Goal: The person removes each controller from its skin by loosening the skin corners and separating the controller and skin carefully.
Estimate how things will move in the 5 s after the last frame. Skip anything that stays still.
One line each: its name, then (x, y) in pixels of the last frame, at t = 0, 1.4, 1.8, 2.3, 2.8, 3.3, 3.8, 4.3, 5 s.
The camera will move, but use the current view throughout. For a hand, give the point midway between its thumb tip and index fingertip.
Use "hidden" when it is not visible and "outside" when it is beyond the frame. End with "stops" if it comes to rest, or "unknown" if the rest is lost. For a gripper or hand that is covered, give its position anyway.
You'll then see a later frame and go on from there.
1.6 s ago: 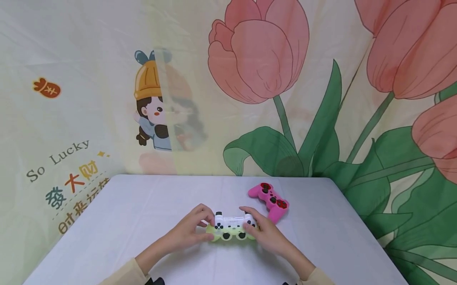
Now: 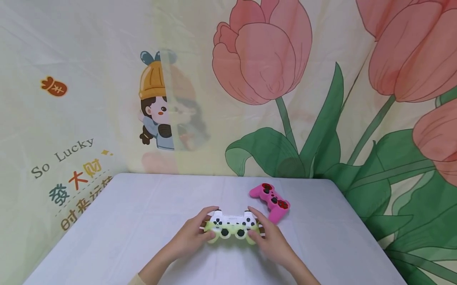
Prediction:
white game controller: (233, 225) (226, 230) stops
light green silicone controller skin: (232, 232) (226, 236) (225, 237) (225, 238) (224, 238) (224, 238) (224, 239) stops
left hand: (216, 222) (210, 227) stops
right hand: (245, 220) (241, 225) (240, 228) (240, 229) (232, 229) (231, 233) (232, 233) (233, 234) (234, 246)

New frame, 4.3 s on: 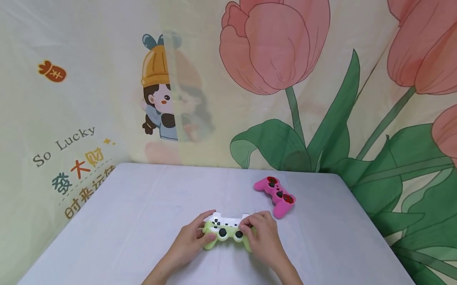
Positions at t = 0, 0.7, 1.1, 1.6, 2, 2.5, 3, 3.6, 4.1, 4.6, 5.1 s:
light green silicone controller skin: (229, 235) (229, 237) (228, 235) (227, 235) (220, 236) (218, 236) (219, 235) (220, 238) (221, 238) (227, 235) (230, 237)
right hand: (238, 229) (239, 241) (239, 237) (232, 232) (226, 228) (224, 231) (224, 231) (225, 240) (224, 241) (225, 236) (240, 230)

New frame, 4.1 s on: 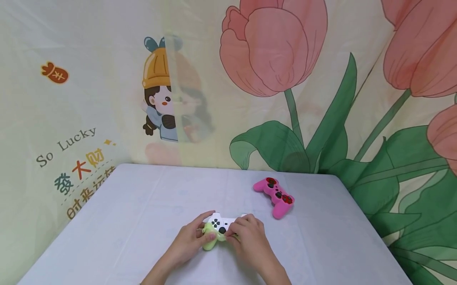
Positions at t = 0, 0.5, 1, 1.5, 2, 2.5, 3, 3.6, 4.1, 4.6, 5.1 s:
white game controller: (228, 226) (228, 225) (231, 227) (230, 227) (230, 226) (230, 222) (230, 219) (231, 216) (231, 216) (231, 218) (231, 223)
light green silicone controller skin: (221, 237) (226, 235) (230, 236) (230, 236) (230, 234) (229, 230) (229, 227) (231, 224) (231, 224) (231, 226) (230, 231)
left hand: (214, 225) (213, 224) (213, 225) (213, 225) (214, 225) (212, 222) (212, 220) (211, 223) (211, 224) (209, 230) (209, 236)
right hand: (224, 240) (225, 235) (239, 229) (243, 230) (243, 229) (244, 225) (245, 222) (248, 221) (248, 224) (247, 231) (248, 237)

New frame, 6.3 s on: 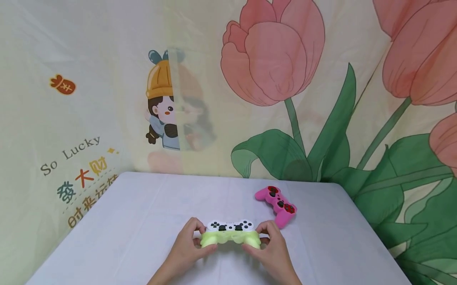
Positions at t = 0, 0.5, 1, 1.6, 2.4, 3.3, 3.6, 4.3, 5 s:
right hand: (248, 240) (247, 244) (248, 246) stops

